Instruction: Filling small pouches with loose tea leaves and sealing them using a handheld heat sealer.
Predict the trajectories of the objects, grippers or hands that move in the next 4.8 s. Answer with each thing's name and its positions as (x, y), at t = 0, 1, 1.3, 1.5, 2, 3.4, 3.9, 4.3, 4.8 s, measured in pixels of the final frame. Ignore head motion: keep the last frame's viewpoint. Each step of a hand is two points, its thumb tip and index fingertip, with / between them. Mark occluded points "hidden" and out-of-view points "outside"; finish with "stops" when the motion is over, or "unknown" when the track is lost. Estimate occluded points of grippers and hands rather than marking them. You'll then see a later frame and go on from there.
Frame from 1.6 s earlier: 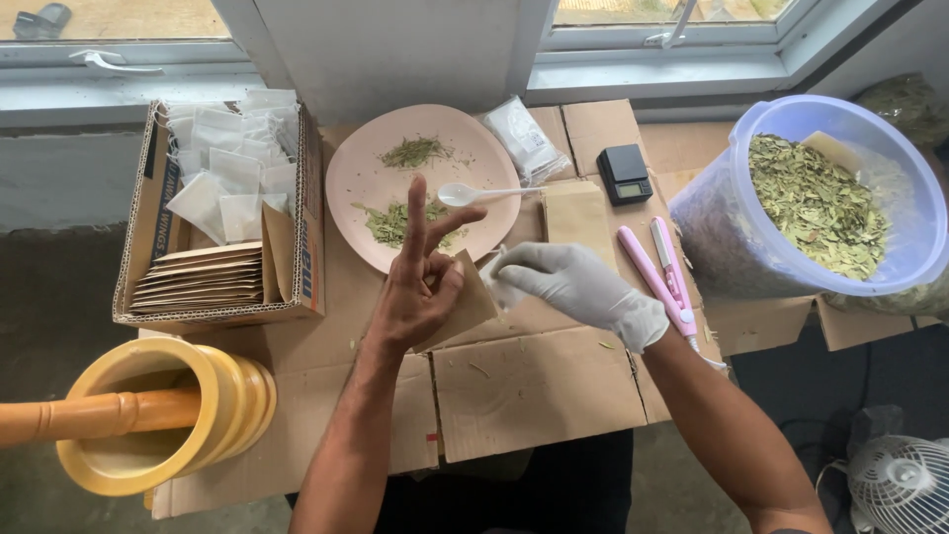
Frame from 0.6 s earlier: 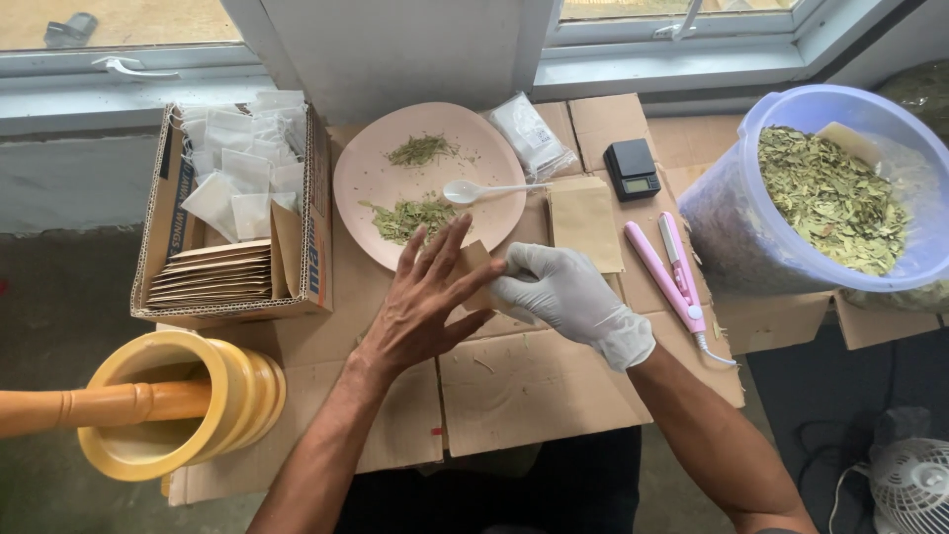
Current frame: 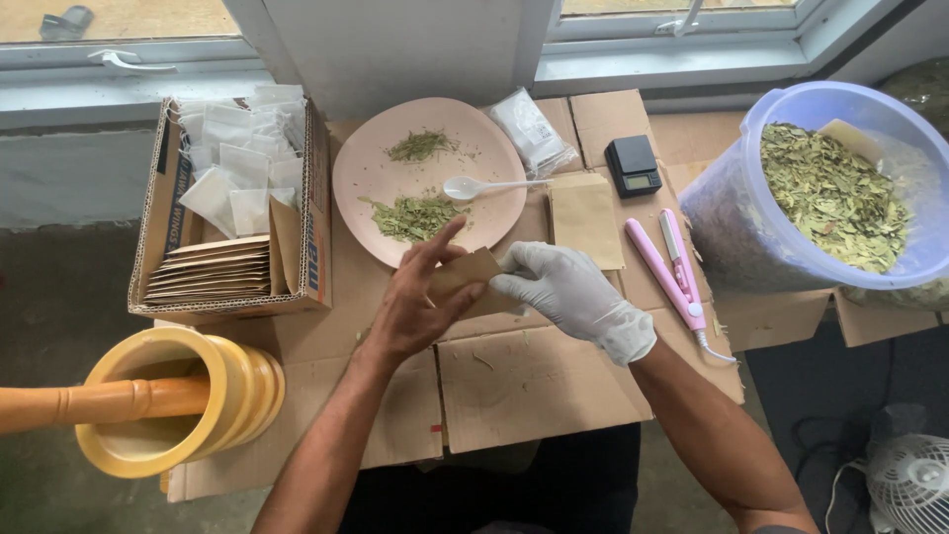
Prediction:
brown paper pouch: (464, 276) (443, 239) (464, 262) (482, 279) (486, 290) (509, 307) (505, 282) (497, 281) (509, 294)
white tea bag: hidden hidden hidden hidden (525, 307) (530, 312) (525, 283) hidden hidden
left hand: (477, 292)/(455, 219) (413, 238)/(407, 216) (432, 261)/(408, 213) (498, 326)/(514, 264) (497, 323)/(515, 270) (499, 265)/(484, 275) (522, 276)/(492, 284) (496, 325)/(506, 206) (504, 328)/(514, 260)
right hand: (493, 288)/(501, 281) (473, 268)/(475, 255) (487, 275)/(497, 275) (486, 283)/(497, 286) (493, 279)/(497, 290) (496, 287)/(511, 298) (498, 298)/(501, 279) (488, 294)/(486, 274) (530, 301)/(504, 272)

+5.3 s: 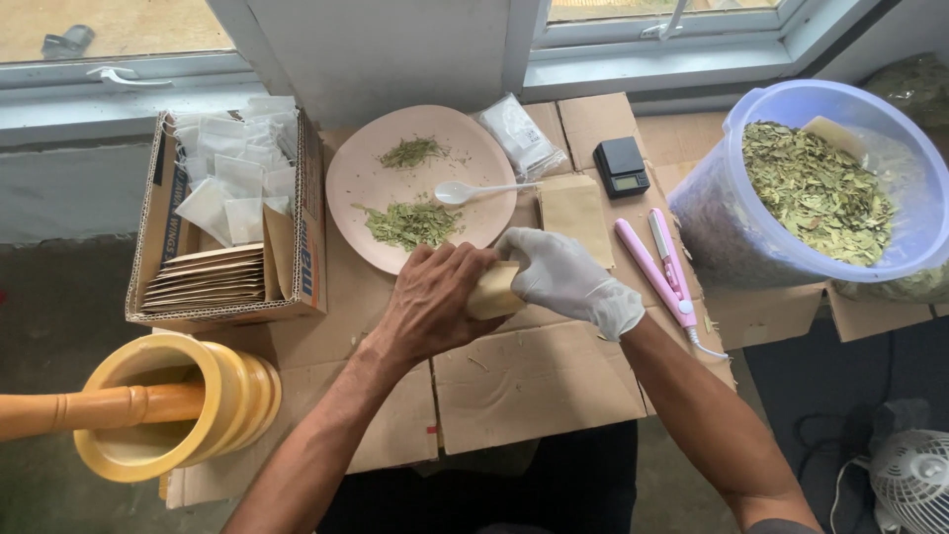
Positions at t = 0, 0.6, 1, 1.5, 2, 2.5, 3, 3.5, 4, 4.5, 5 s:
brown paper pouch: (491, 291) (483, 282) (483, 278) (485, 280) (486, 280) (484, 278) (483, 278) (474, 267) (476, 275) (476, 271) (470, 265)
white tea bag: hidden (531, 245) (520, 252) (528, 257) (529, 259) (523, 252) (524, 253) (499, 249) (507, 253) (507, 247) (492, 249)
left hand: (501, 322)/(497, 261) (503, 314)/(470, 249) (506, 308)/(468, 245) (510, 310)/(472, 245) (504, 315)/(474, 247) (498, 308)/(468, 244) (503, 306)/(470, 240) (499, 300)/(459, 235) (500, 305)/(464, 242) (498, 298)/(462, 236) (484, 283)/(458, 233)
right hand: (514, 285)/(488, 258) (529, 247)/(529, 178) (511, 255)/(520, 241) (526, 263)/(527, 228) (517, 266)/(530, 251) (510, 259)/(522, 207) (512, 254)/(523, 233) (497, 263)/(503, 244) (507, 272)/(522, 198) (503, 262)/(506, 246) (493, 264)/(487, 247)

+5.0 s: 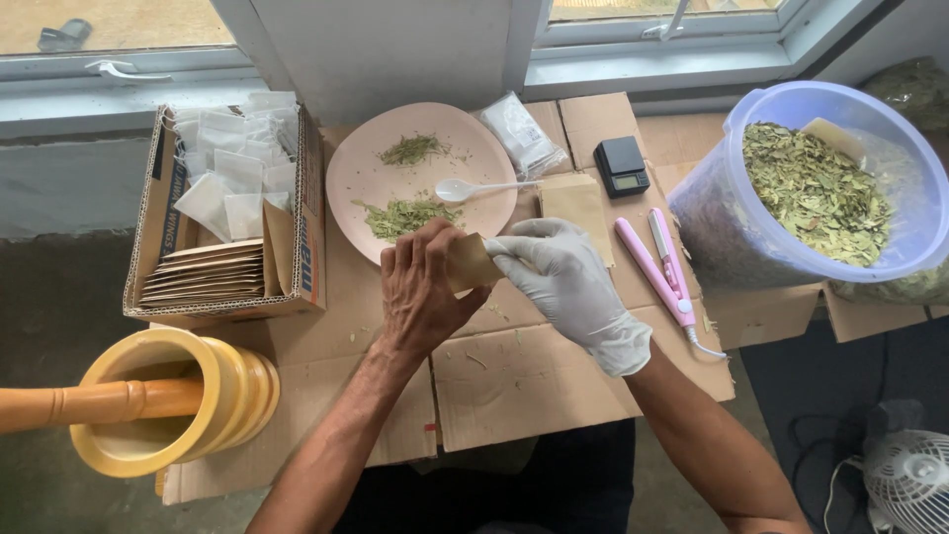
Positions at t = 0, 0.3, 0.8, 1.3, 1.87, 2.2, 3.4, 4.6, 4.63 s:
brown paper pouch: (470, 263) (465, 266) (466, 267) (470, 264) (479, 263) (479, 273) (447, 245) (486, 308) (488, 307)
left hand: (484, 281)/(458, 230) (481, 278)/(459, 234) (483, 283)/(465, 238) (411, 244)/(439, 238) (425, 252)/(463, 220) (458, 265)/(482, 235) (410, 248)/(440, 234) (481, 260)/(482, 259) (482, 259)/(485, 259)
right hand: (493, 261)/(488, 244) (489, 272)/(471, 257) (446, 290)/(444, 273) (492, 294)/(476, 269) (480, 300)/(458, 263) (492, 304)/(470, 278) (498, 244)/(499, 230) (507, 269)/(508, 275) (508, 269)/(510, 275)

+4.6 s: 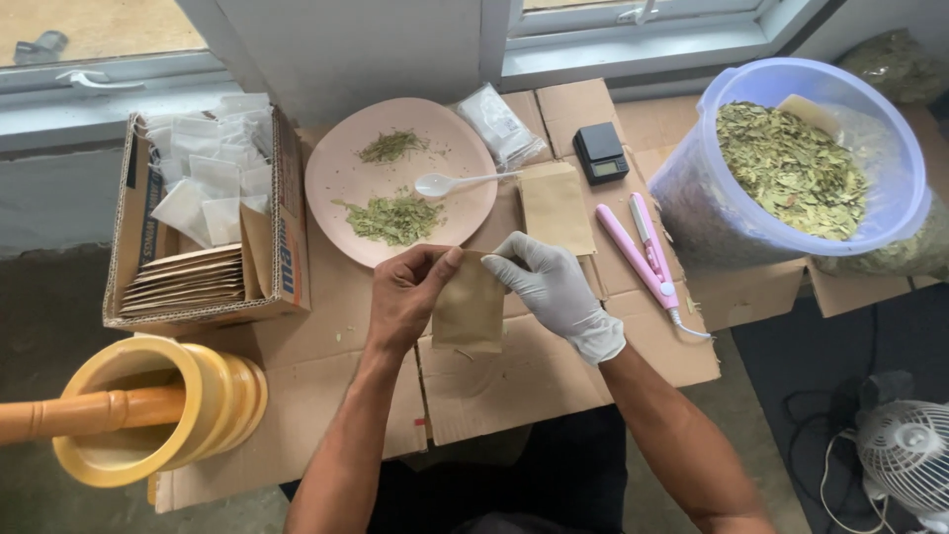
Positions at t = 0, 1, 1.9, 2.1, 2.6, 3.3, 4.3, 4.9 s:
brown paper pouch: (469, 300) (466, 280) (476, 291) (477, 293) (478, 300) (482, 293) (478, 282) (494, 293)
pink handheld heat sealer: (644, 252) (635, 246) (641, 251) (641, 251) (641, 251) (641, 251) (662, 240) (553, 290)
left hand: (459, 252)/(463, 252) (436, 262)/(449, 260) (475, 273)/(468, 281) (473, 269)/(473, 278) (461, 252)/(469, 263) (479, 260)/(483, 263) (456, 268)/(465, 267) (471, 281)/(483, 279)
right hand: (487, 261)/(490, 266) (607, 259)/(627, 211) (463, 294)/(463, 292) (475, 278)/(475, 274) (478, 267)/(479, 276) (497, 261)/(500, 266) (647, 260)/(672, 231) (535, 319)/(543, 262)

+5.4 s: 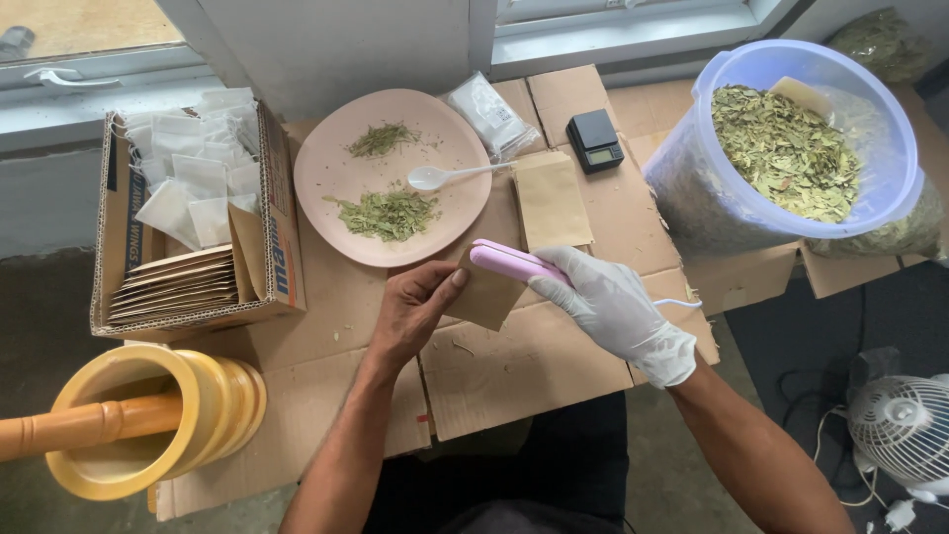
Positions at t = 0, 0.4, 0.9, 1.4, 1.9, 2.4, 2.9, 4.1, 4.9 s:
brown paper pouch: (485, 291) (461, 284) (456, 282) stops
pink handheld heat sealer: (537, 271) (507, 257) (499, 256) stops
left hand: (466, 276)/(477, 271) (439, 263)/(454, 260) (435, 262)/(453, 257) (436, 261)/(454, 255) (431, 258)/(448, 253) (428, 254)/(447, 252) stops
right hand: (536, 282)/(532, 257) (509, 265)/(509, 245) (502, 262)/(500, 244) stops

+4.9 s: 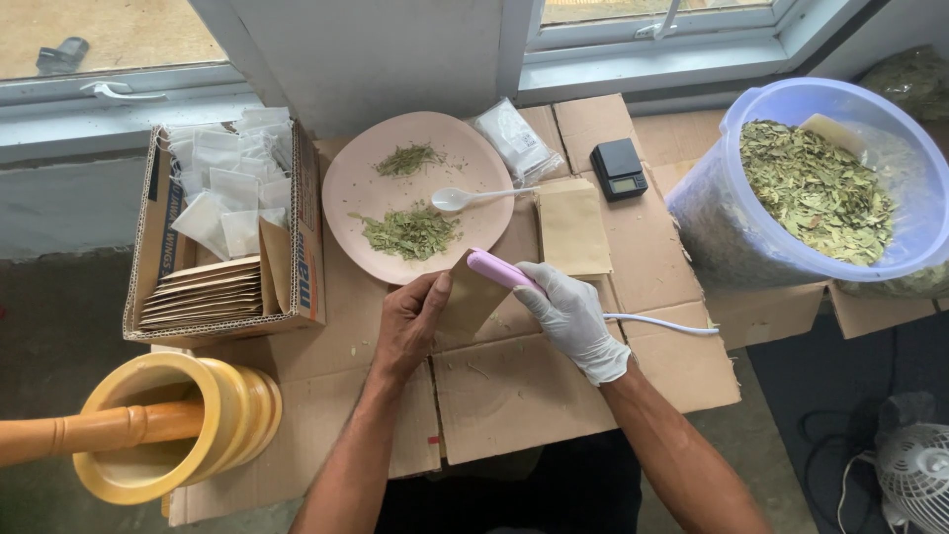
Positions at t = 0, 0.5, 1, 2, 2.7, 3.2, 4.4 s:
pink handheld heat sealer: (515, 277) (515, 275) (514, 275) (513, 275) (514, 275) (513, 277) (641, 231)
right hand: (515, 287)/(515, 267) (516, 285)/(517, 267) (515, 285)/(515, 265) (515, 285)/(515, 267) (515, 285)/(515, 267) (515, 285)/(514, 267) (624, 234)/(646, 205)

